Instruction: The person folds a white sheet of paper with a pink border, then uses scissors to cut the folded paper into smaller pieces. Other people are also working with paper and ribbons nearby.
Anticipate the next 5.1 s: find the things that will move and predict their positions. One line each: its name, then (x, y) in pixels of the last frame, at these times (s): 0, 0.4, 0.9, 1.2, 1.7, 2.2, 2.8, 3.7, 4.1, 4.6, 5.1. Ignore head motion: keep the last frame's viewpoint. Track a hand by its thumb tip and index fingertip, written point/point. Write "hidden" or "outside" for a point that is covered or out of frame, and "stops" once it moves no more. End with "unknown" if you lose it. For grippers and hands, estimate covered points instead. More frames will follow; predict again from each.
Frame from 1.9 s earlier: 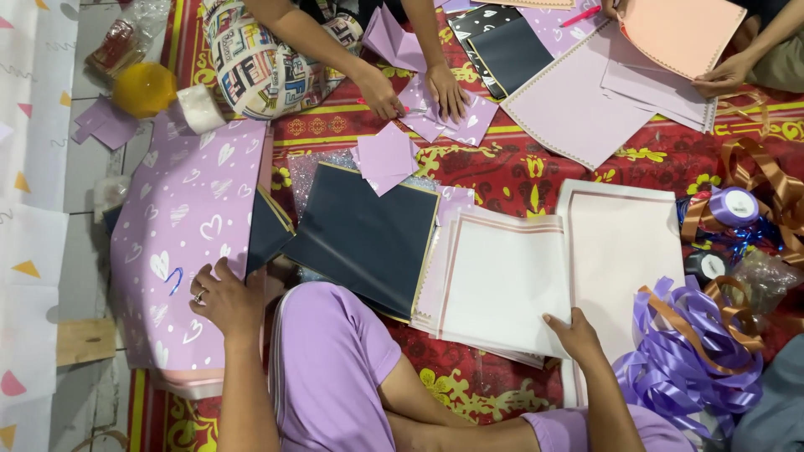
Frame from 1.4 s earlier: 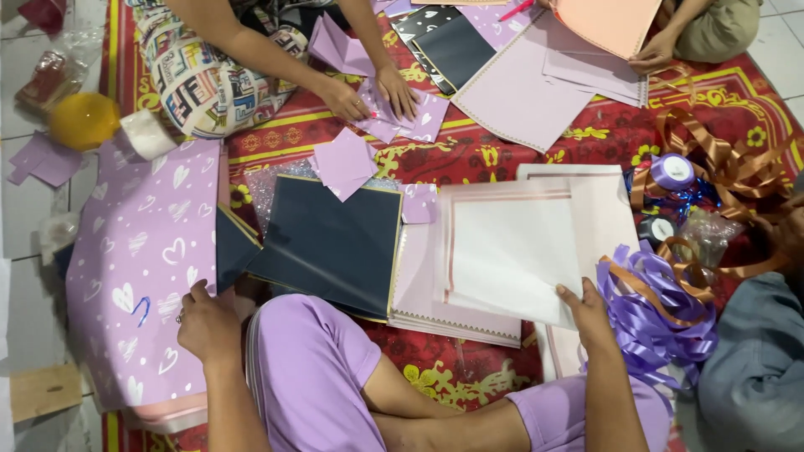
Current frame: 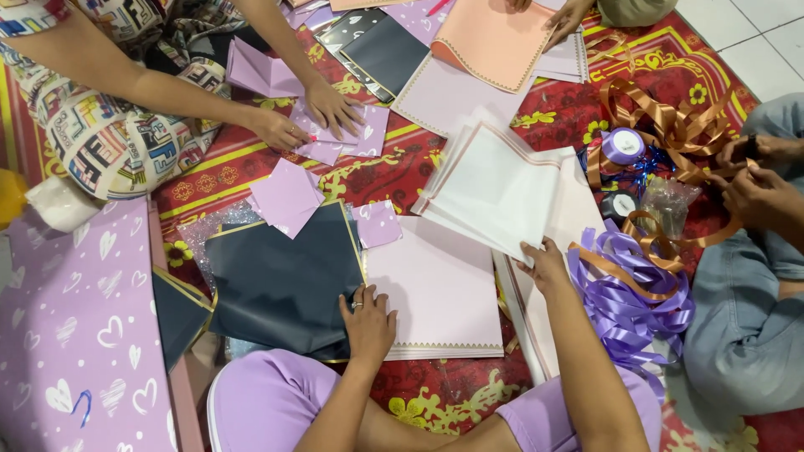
white paper sheet with pink border: (492, 191) (465, 241) (437, 290) (431, 291) (427, 292) (412, 275) (420, 283) (426, 277) (424, 278) (427, 279) (415, 264)
large black-handled scissors: hidden hidden hidden hidden hidden (477, 332) (491, 312) (515, 280) (513, 282) (523, 284) (535, 284)
left hand: (394, 313)/(385, 300) (382, 292)/(394, 287) (396, 297)/(372, 286) (382, 303)/(363, 288) (366, 294)/(357, 284) (365, 292)/(356, 284) (374, 296)/(358, 287) (381, 293)/(365, 283) (381, 294)/(366, 284) (378, 295)/(369, 278) (377, 289)/(364, 272)
right hand: (524, 243)/(536, 236) (517, 296)/(523, 282) (493, 332)/(496, 305) (508, 327)/(507, 321) (491, 343)/(504, 332) (496, 307)/(482, 299) (499, 325)/(507, 318) (513, 284)/(521, 277) (511, 279)/(517, 271) (521, 296)/(522, 285) (544, 293)/(537, 279)

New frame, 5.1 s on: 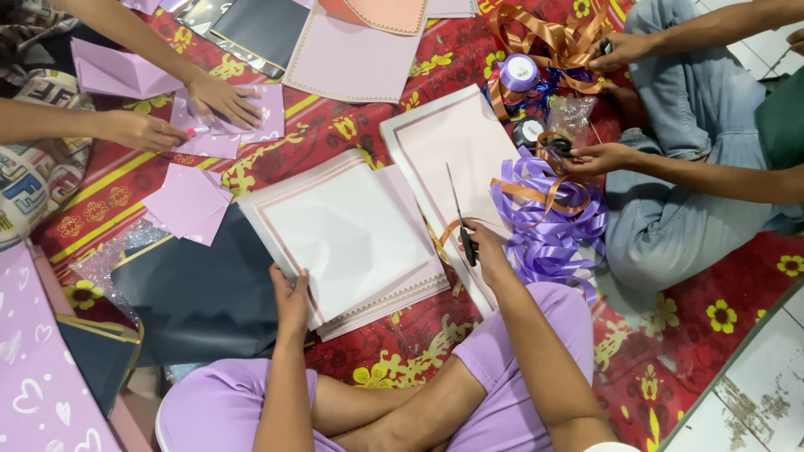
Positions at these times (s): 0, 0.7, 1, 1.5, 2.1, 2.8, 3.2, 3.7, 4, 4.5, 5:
white paper sheet with pink border: (337, 236) (354, 246) (356, 241) (357, 242) (356, 243) (352, 247) (353, 249) (351, 246) (350, 245) (348, 246) (345, 251)
large black-handled scissors: (462, 226) (467, 203) stops
smaller black-handled scissors: (553, 146) (553, 146) (532, 152) (525, 172) (532, 164) (466, 275) hidden hidden hidden hidden hidden
right hand: (470, 232)/(463, 221) (479, 209)/(479, 205) (497, 178)/(497, 157) (496, 185)/(500, 185) (544, 164)/(546, 159) (437, 244)/(437, 245) (412, 265)/(419, 246) (414, 257)/(418, 248) (410, 244)/(409, 231) (403, 246)/(403, 227) (401, 253)/(400, 225)

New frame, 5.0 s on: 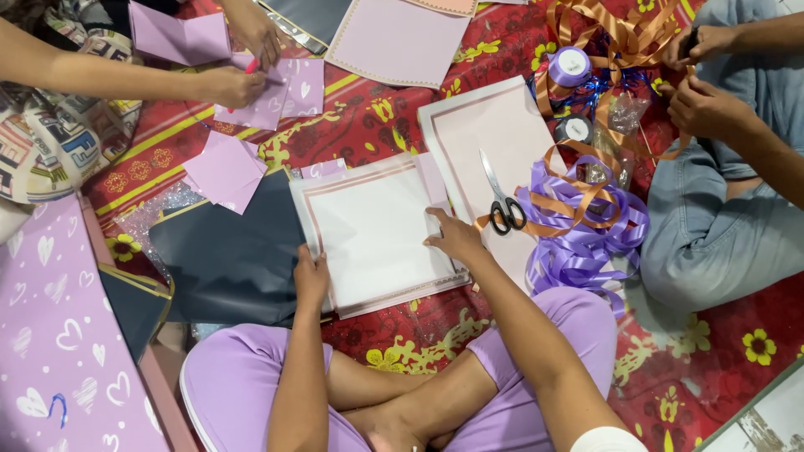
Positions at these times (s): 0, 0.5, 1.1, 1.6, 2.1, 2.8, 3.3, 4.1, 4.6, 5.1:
white paper sheet with pink border: (374, 232) (373, 232) (375, 231) (374, 229) (372, 233) (373, 230) (368, 226) (378, 219) (390, 218) (416, 268)
smaller black-handled scissors: hidden hidden hidden (487, 242) (487, 242) (487, 242) (481, 254) (471, 273) (485, 267) (511, 261)
left hand: (320, 255)/(312, 247) (316, 253)/(313, 243) (335, 248)/(308, 219) (421, 201)/(427, 185) (424, 194)/(420, 165) (423, 189)/(417, 163) (423, 202)/(426, 187) (401, 269)/(408, 251) (385, 249)/(381, 250) (321, 268)/(316, 265)
right hand: (429, 240)/(431, 212) (427, 240)/(428, 213) (432, 236)/(431, 212) (433, 234)/(431, 212) (431, 236)/(432, 205) (446, 282)/(446, 267) (436, 264)/(450, 254) (443, 242)/(453, 231) (449, 258)/(453, 217) (508, 223)/(508, 223)

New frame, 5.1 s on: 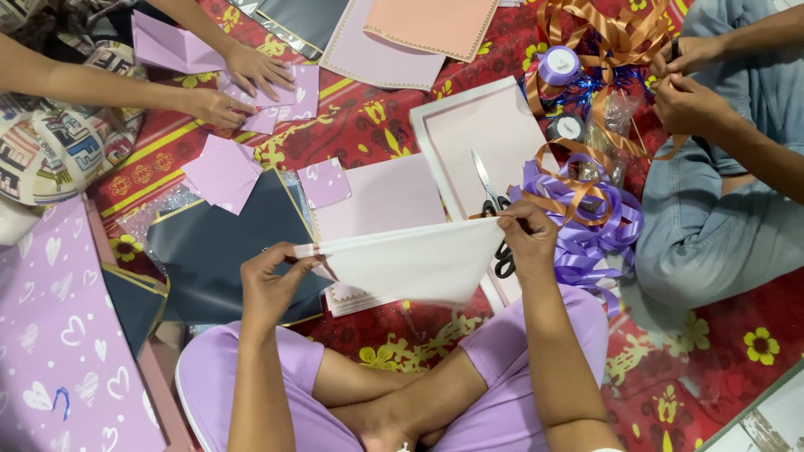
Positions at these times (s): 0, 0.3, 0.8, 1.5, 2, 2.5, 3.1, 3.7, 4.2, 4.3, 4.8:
white paper sheet with pink border: (408, 260) (403, 276) (393, 270) (337, 177) (358, 192) (356, 190) (354, 189) (358, 186) (370, 180) (368, 187) (332, 239)
smaller black-handled scissors: (506, 255) (502, 254) (504, 253) (477, 207) (464, 237) (453, 260) (483, 229) (474, 222) (484, 240) (479, 248) (440, 320)
left hand: (316, 259)/(310, 256) (336, 253)/(324, 230) (308, 242)/(309, 243) (296, 246)/(314, 249) (366, 279)/(368, 275) (370, 279)/(366, 275) (368, 279)/(366, 274) (363, 275)/(361, 271) (325, 246)/(326, 249) (314, 247)/(318, 250) (260, 297)/(266, 296)
right hand: (500, 216)/(500, 217) (501, 206)/(501, 210) (492, 210)/(492, 212) (454, 146)/(455, 150) (438, 194)/(445, 185) (396, 263)/(390, 242) (435, 206)/(435, 193) (435, 193)/(444, 190) (446, 207)/(451, 209) (443, 213)/(449, 214) (406, 279)/(409, 272)

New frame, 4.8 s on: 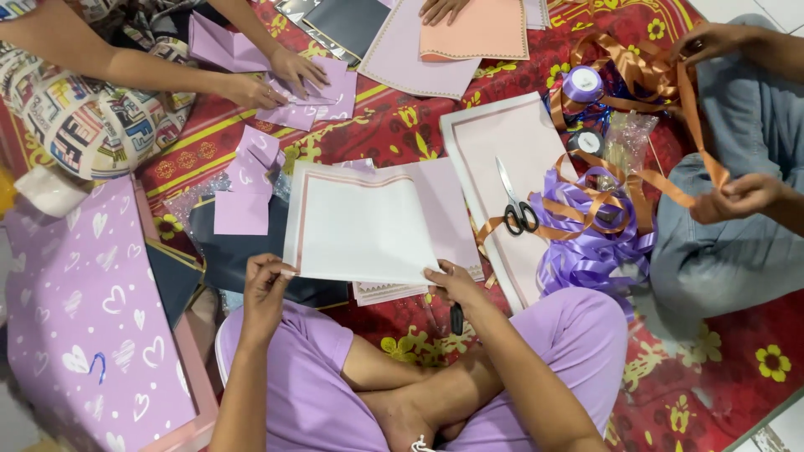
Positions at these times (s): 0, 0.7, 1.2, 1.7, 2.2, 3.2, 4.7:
white paper sheet with pink border: (361, 226) (364, 198) (370, 204) (388, 196) (301, 268) (252, 367) (258, 354)
smaller black-handled scissors: (456, 313) (447, 284) (452, 286) (466, 285) (427, 359) (396, 394) (395, 397)
left hand: (292, 272)/(297, 272) (302, 267)/(310, 258) (418, 216)/(420, 201) (325, 236)/(305, 232) (242, 354)/(219, 325) (313, 361)/(279, 335) (241, 237)/(241, 248)
right hand: (427, 270)/(429, 265) (424, 242)/(430, 232) (430, 243)/(431, 242) (452, 237)/(449, 232) (395, 312)/(391, 291) (344, 375)/(337, 357) (343, 374)/(346, 375)

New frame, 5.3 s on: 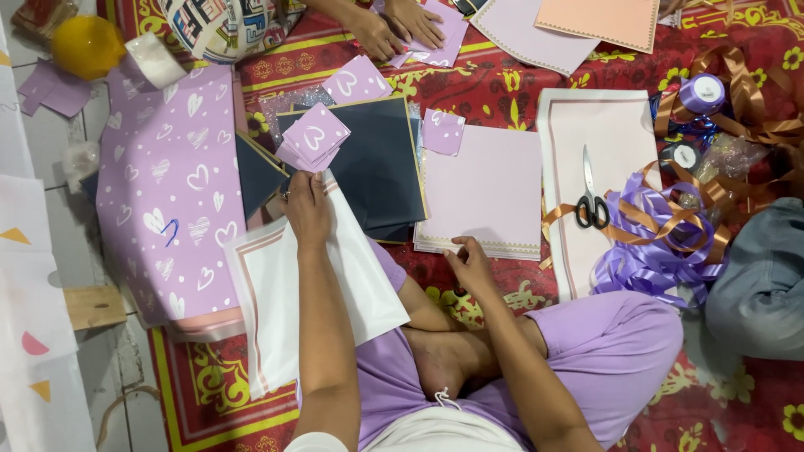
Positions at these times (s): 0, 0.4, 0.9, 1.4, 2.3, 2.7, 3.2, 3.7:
smaller black-handled scissors: (461, 262) (454, 266) (444, 287) (422, 363) (406, 343) (414, 335) (420, 340) (415, 336)
left hand: (316, 172)/(318, 187) (306, 173)/(312, 187) (293, 172)/(305, 184) (307, 174)/(313, 184) stops
right hand: (444, 253)/(452, 244) (455, 281)/(462, 273) (439, 301)/(441, 274) (430, 379)/(404, 360) (423, 350)/(395, 343) (437, 337)/(403, 335) (437, 338)/(408, 342) (428, 338)/(401, 338)

